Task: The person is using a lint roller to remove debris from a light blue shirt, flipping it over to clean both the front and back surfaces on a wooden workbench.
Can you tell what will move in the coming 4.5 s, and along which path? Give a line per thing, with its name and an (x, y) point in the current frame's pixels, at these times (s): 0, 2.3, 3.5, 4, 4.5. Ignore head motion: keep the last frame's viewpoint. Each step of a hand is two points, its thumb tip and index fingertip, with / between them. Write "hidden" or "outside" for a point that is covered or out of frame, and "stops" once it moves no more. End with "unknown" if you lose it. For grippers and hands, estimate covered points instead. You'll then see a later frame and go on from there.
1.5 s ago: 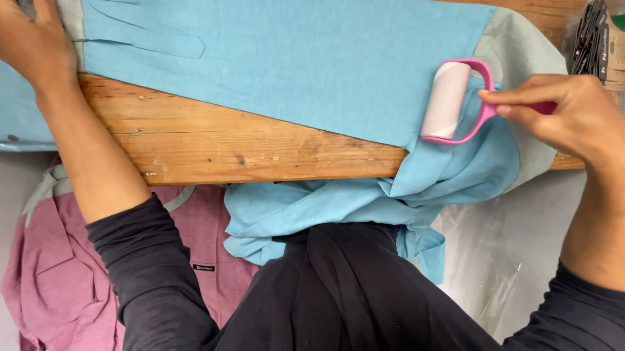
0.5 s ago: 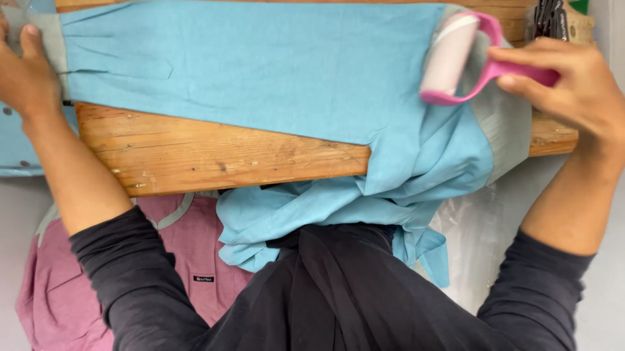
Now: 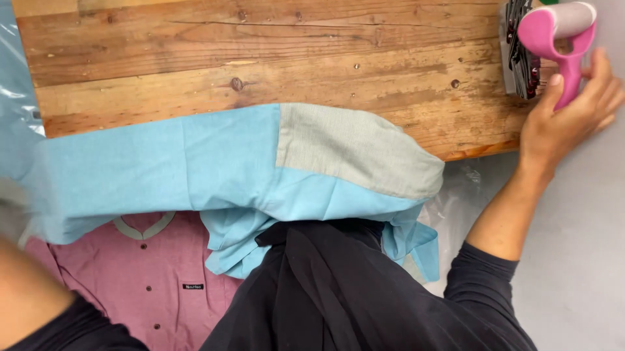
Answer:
pink lint roller: (564, 45) (561, 62) stops
light blue shirt with gray yoke: (293, 190) (284, 141) (298, 150) (295, 147) (294, 128)
left hand: (91, 95)/(62, 72) (8, 117)/outside (116, 218)/(130, 227) (198, 175)/(172, 137) (163, 104)/(125, 63)
right hand: (563, 77)/(600, 57) (456, 71)/(445, 75) (454, 170)/(481, 164) (379, 125)/(399, 81) (401, 75)/(428, 31)

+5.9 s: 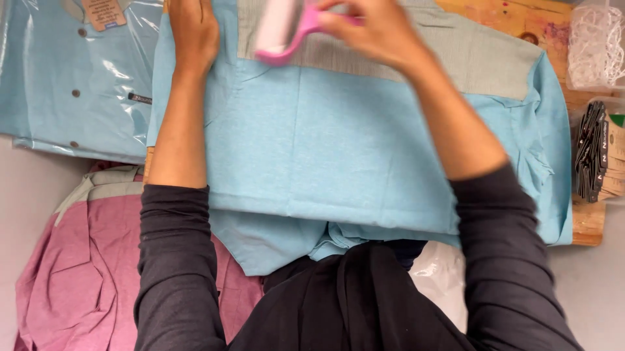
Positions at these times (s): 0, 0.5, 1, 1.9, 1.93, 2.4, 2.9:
pink lint roller: (295, 23) (489, 60) (283, 8) (415, 38) (420, 39) (482, 53) (330, 12)
right hand: (321, 19)/(318, 14) (522, 65)/(520, 50) outside unknown

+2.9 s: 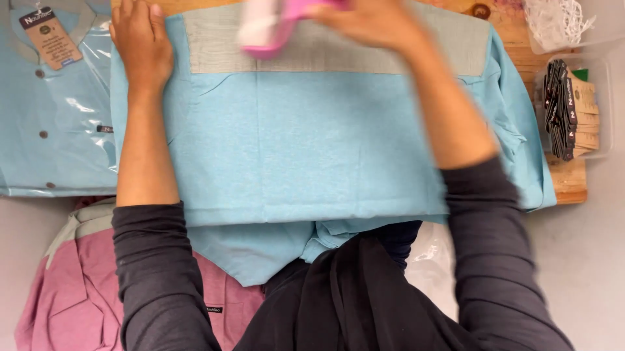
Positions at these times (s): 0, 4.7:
pink lint roller: (278, 18) (368, 168)
left hand: (152, 7)/(154, 7) (66, 150)/(34, 137)
right hand: (307, 10)/(313, 2) (401, 177)/(386, 161)

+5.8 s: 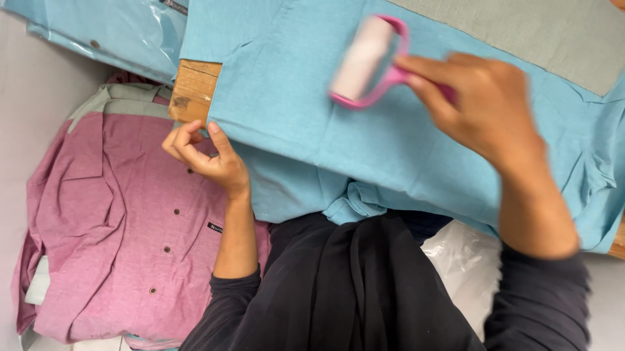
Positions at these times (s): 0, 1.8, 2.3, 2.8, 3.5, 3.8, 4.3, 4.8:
pink lint roller: (381, 66) outside (547, 44) (353, 61) (581, 175) (505, 59) (574, 240) (549, 177)
right hand: (409, 78)/(398, 61) outside (592, 52)/(585, 33) (388, 86)/(368, 59) (617, 191)/(612, 175) (532, 102)/(535, 70) (583, 290)/(599, 256) (623, 73)/outside

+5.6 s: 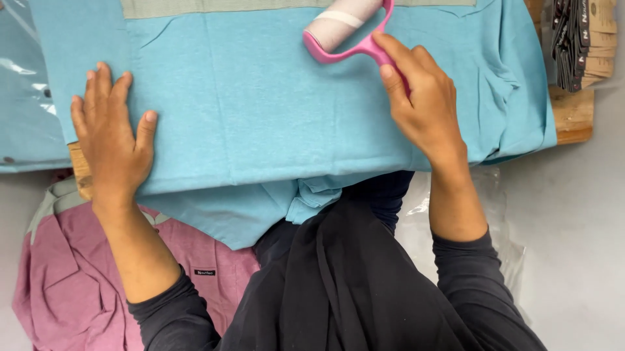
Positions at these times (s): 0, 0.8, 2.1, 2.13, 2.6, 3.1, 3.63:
pink lint roller: (356, 31) (283, 128) (125, 23) (122, 23) (338, 79) (464, 56) (608, 29)
left hand: (151, 108)/(126, 75) (111, 212)/(105, 208) (134, 196)/(132, 186) (134, 196)/(132, 185) (135, 194)/(137, 185) (136, 195)/(135, 186) (137, 199)/(140, 196)
right hand: (392, 70)/(385, 39) (312, 135)/(290, 122) (159, 40)/(142, 17) (156, 40)/(137, 15) (363, 100)/(346, 71) unknown

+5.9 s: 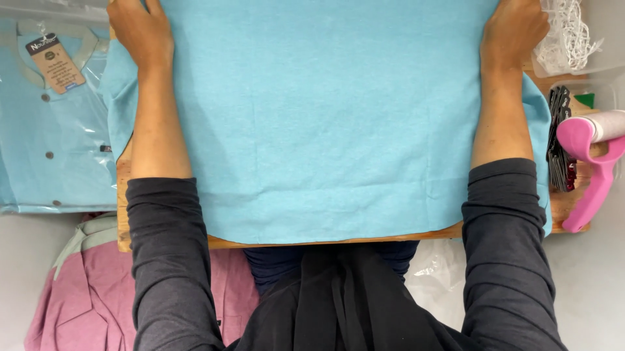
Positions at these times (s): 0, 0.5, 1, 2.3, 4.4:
pink lint roller: (596, 156) (596, 156) (591, 141) hidden hidden
light blue shirt with gray yoke: (330, 88) (329, 96) (314, 89) stops
left hand: outside (153, 8)/outside unknown
right hand: (520, 6)/(511, 9) (405, 110)/(418, 71) (583, 182)/(613, 171) (384, 18)/outside unknown

